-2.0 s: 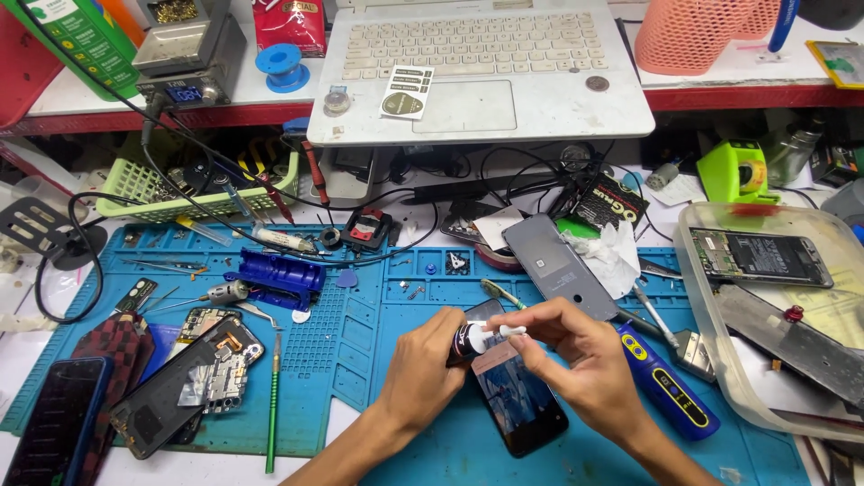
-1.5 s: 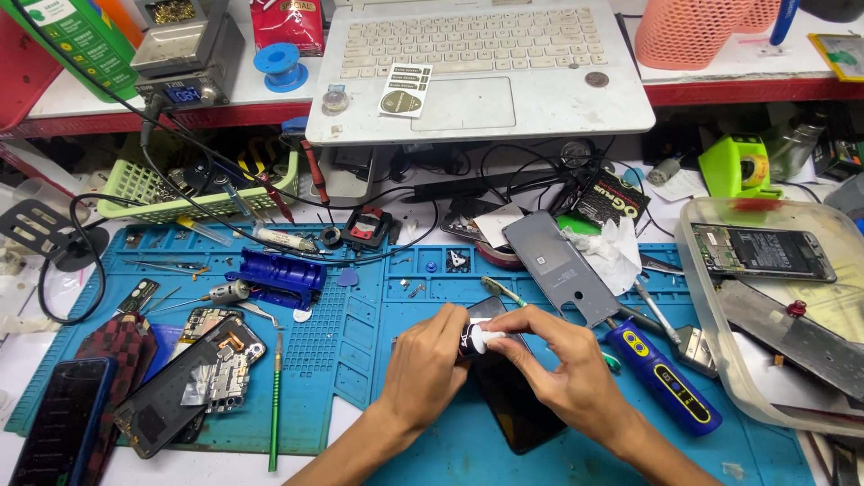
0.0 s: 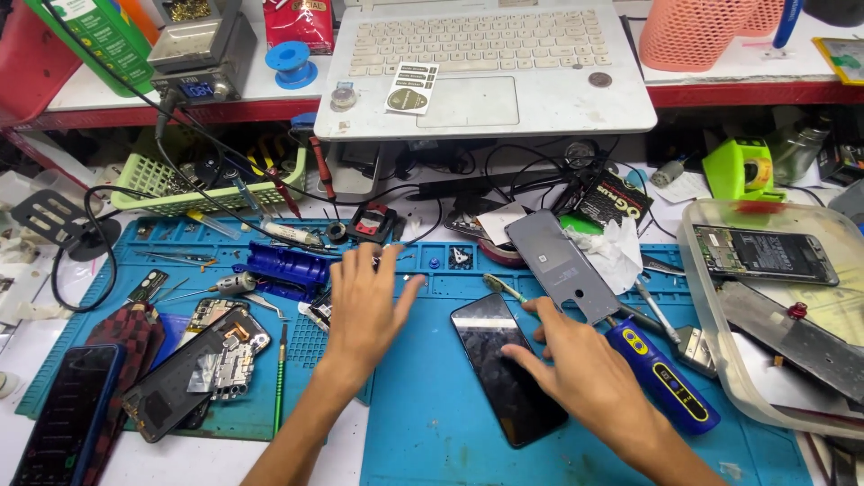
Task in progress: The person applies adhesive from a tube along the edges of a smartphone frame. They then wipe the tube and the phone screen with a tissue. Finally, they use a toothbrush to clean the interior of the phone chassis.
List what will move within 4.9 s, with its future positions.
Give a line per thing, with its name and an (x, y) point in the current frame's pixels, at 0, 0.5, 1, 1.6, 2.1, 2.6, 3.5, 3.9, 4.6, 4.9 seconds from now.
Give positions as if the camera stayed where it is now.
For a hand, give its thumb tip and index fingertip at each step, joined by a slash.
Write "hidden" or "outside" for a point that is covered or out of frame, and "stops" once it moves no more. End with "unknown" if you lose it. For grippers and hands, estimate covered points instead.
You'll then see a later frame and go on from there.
black smartphone with open back: (508, 371) (508, 367) (494, 375) (479, 387) (513, 383) (511, 384) (492, 390) (478, 399) (483, 395) (492, 394)
left hand: (421, 277)/(399, 252) (491, 354)/(483, 271) (486, 367)/(472, 262) (485, 363)/(465, 256) (451, 287)/(442, 303) (469, 308)/(476, 319) (444, 291)/(439, 273) (461, 308)/(456, 282) (464, 305)/(469, 298) (482, 320)/(473, 324)
right hand: (505, 353)/(528, 314) (519, 321)/(502, 313) (498, 359)/(483, 336) (489, 386)/(475, 327) (490, 375)/(481, 359) (486, 381)/(491, 348) (484, 359)/(479, 352) (467, 367)/(465, 352) (502, 325)/(499, 318) (516, 304)/(528, 322)

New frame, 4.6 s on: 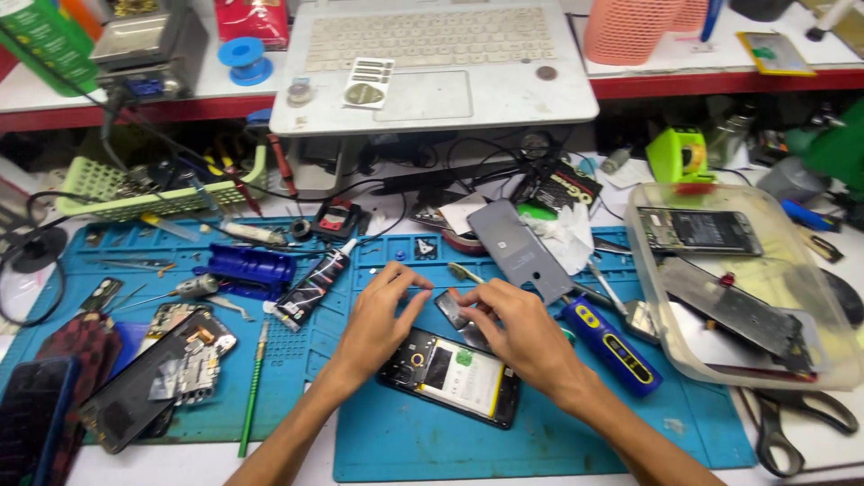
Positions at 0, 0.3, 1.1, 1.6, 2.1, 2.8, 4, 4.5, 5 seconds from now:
grey phone back cover: (520, 252) (520, 252) (520, 252) (520, 252) (508, 242) (526, 192) (534, 192) stops
black display panel with orange flex cable: (435, 215) (435, 215) (435, 215) (435, 215) (435, 215) (435, 215) (457, 220) (463, 216) (463, 216)
left hand: (428, 293)/(432, 287) (446, 306)/(438, 311) (460, 314)/(446, 321) (450, 305)/(452, 308) (444, 295)/(441, 310) (442, 295)/(438, 311) (450, 310)/(450, 307) (474, 311)/(471, 321) (540, 303)/(554, 281)
right hand: (464, 310)/(461, 303) (476, 288)/(489, 306) (489, 274)/(490, 315) (471, 307)/(484, 315) (510, 282)/(532, 218) (513, 213)/(539, 180) (501, 247)/(487, 224) (513, 300)/(519, 313) (552, 297)/(549, 303)

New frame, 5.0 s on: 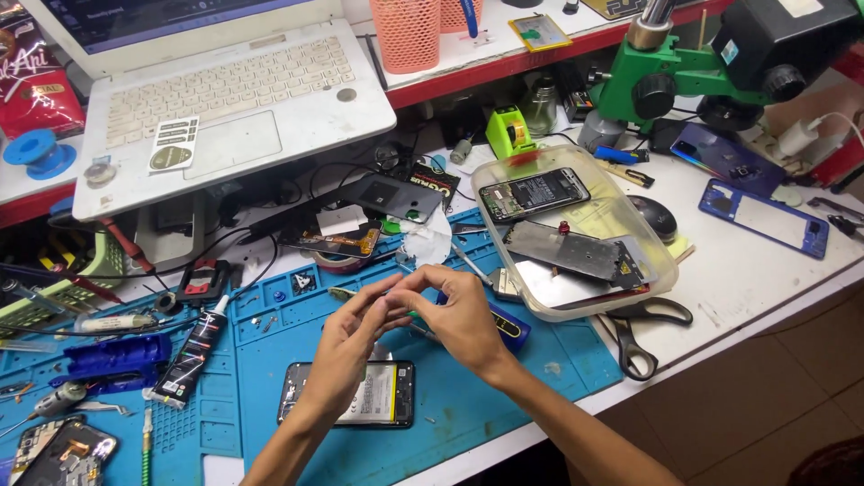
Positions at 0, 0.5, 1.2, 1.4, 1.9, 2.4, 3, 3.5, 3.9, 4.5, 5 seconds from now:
silver precision screwdriver: (441, 341) (441, 341) (441, 341) (441, 341) (410, 323) (353, 298) (305, 341) (295, 347) (297, 349) (289, 343) (288, 343)
left hand: (386, 300)/(404, 275) (419, 288)/(446, 274) (364, 350)/(359, 340) (346, 377)/(337, 377) (305, 362)/(309, 371) (264, 321)/(270, 314) (275, 333)/(256, 339) (260, 326)/(288, 318) (263, 325)/(285, 321) (287, 341)/(285, 350) (297, 356)/(303, 356)
right hand: (390, 292)/(390, 299) (418, 287)/(410, 262) (365, 339)/(368, 346) (347, 367)/(355, 375) (411, 334)/(413, 313) (347, 329)/(344, 304) (304, 353)/(291, 316) (294, 366)/(279, 335) (298, 355)/(286, 342) (297, 336)/(281, 326) (300, 340)/(282, 326)

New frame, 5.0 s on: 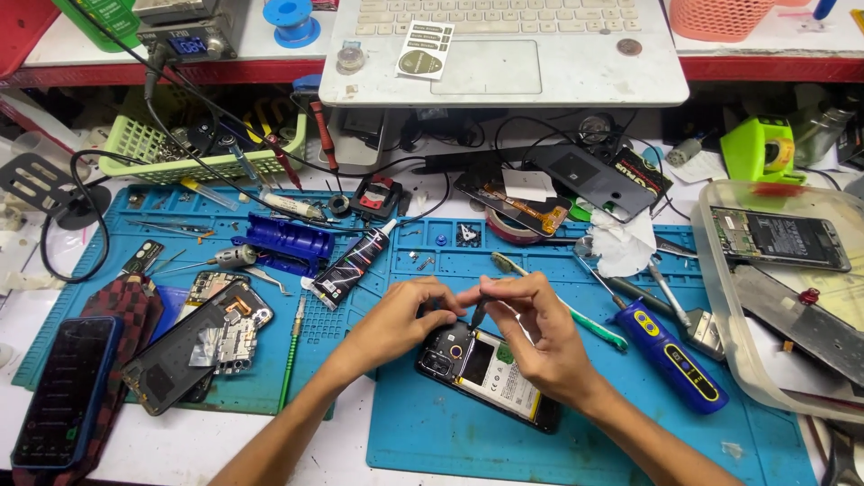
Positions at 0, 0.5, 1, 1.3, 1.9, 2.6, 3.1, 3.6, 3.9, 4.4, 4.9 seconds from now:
silver precision screwdriver: (479, 311) (474, 317) (550, 273) (576, 274) (522, 306) stops
blue and yellow rotary tool: (671, 355) (671, 355) (671, 355) (671, 355) (671, 355) (659, 334) (518, 331) (516, 364) (524, 356) (523, 363) (525, 364)
left hand: (458, 317)/(461, 319) (451, 314)/(459, 316) (479, 314)/(483, 295) (485, 294)/(485, 294) (448, 257)/(450, 261) (463, 281)/(455, 287) (399, 308)/(422, 311) (417, 308)/(414, 309) (424, 312)/(414, 311) (438, 318)/(410, 311) (431, 311)/(409, 311)
right hand: (491, 313)/(484, 293) (496, 310)/(499, 289) (562, 260)/(586, 242) (572, 254)/(599, 236) (517, 305)/(510, 290) (633, 353)/(665, 322) (505, 346)/(478, 302) (502, 386)/(484, 344) (509, 374)/(494, 335) (509, 384)/(497, 335) (508, 389)/(495, 338)

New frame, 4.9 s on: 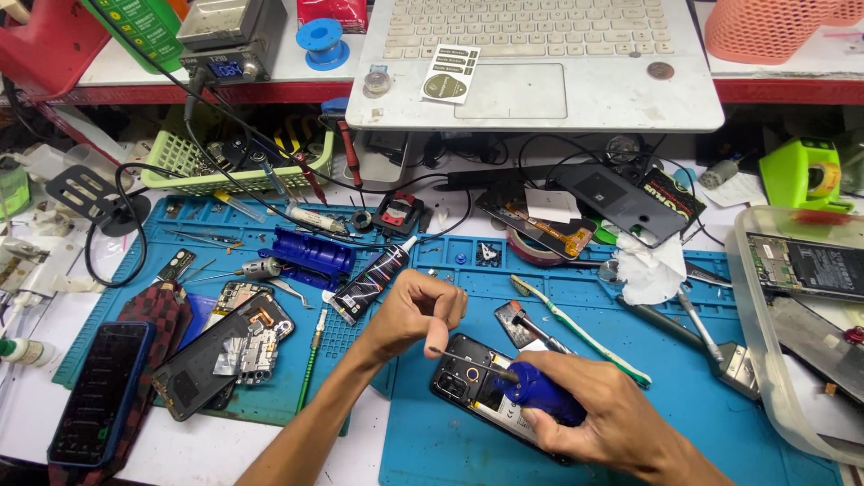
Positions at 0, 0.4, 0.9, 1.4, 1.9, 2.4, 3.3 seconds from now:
blue and yellow rotary tool: (545, 392) (544, 393) (544, 395) (539, 389) (520, 400) (519, 394) (572, 333)
left hand: (450, 335)/(429, 332) (468, 335)/(430, 334) (468, 332)/(433, 337) (464, 326)/(432, 334) (453, 312)/(428, 328) (441, 318)/(424, 326) (459, 262)/(477, 261)
right hand: (527, 417)/(515, 362) (525, 418)/(513, 366) (528, 416)/(518, 363) (522, 410)/(518, 356) (507, 422)/(504, 368) (501, 410)/(500, 365) (545, 342)/(553, 305)

